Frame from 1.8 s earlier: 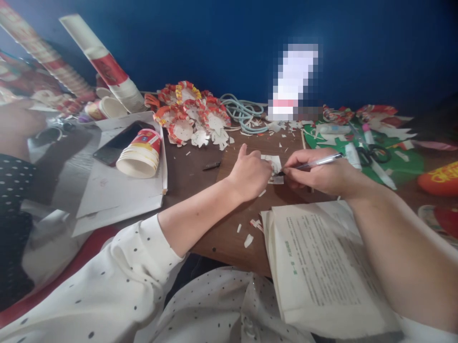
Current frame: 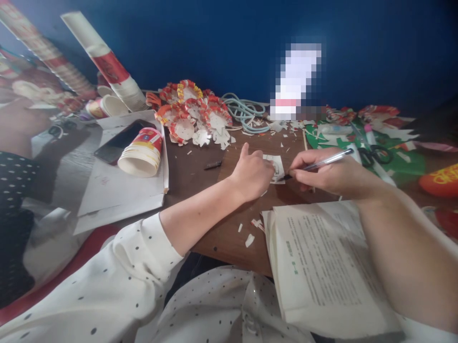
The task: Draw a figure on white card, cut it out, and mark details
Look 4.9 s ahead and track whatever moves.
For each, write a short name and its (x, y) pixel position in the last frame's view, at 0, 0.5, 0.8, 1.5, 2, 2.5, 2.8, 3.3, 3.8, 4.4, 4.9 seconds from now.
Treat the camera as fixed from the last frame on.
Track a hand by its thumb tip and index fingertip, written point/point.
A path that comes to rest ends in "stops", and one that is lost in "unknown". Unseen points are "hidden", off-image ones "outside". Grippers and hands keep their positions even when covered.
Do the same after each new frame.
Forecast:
silver pen with black tip: (316, 166) (311, 168) (309, 168) (306, 167) (306, 168) (307, 166) (307, 166) (307, 164) (306, 166) stops
right hand: (288, 175)/(293, 177) (286, 176)/(288, 179) (284, 176)/(287, 178) (280, 175)/(285, 179) (281, 176)/(286, 179) (280, 172)/(285, 177) (281, 171)/(285, 176) (279, 170)/(284, 174) (281, 172)/(284, 177) (280, 175)/(284, 179) (277, 175)/(283, 180)

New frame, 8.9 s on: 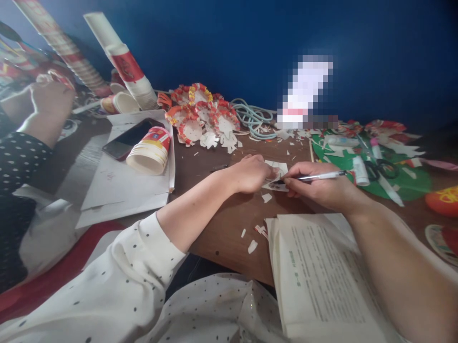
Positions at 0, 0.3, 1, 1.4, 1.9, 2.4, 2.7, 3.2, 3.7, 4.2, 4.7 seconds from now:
silver pen with black tip: (310, 178) (310, 178) (310, 178) (310, 178) (308, 177) (308, 177) (307, 178) (301, 186) (333, 174) (302, 178) (298, 180)
left hand: (265, 180)/(275, 179) (268, 179)/(275, 179) (264, 181)/(275, 181) (260, 178)/(273, 182) (269, 175)/(272, 177) (270, 177)/(272, 178) (269, 176)/(272, 177) (270, 176)/(271, 178) (270, 177)/(272, 176) (269, 176)/(272, 180) (276, 203)/(278, 201)
right hand: (282, 181)/(284, 185) (282, 179)/(285, 184) (282, 178)/(285, 183) (282, 179)/(284, 183) (282, 179)/(285, 184) (283, 178)/(284, 182) (281, 178)/(281, 182) (279, 182)/(277, 188) (301, 165)/(297, 167) (284, 171)/(275, 160) (283, 172)/(273, 164)

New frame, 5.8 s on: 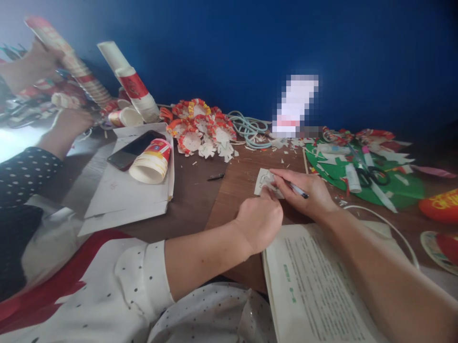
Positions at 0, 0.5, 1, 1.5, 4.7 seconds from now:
silver pen with black tip: (293, 188) (310, 177) (289, 169) stops
right hand: (276, 179)/(268, 171) (282, 170)/(280, 170) (271, 175)/(272, 177) (268, 177)/(269, 179) (271, 173)/(273, 177)

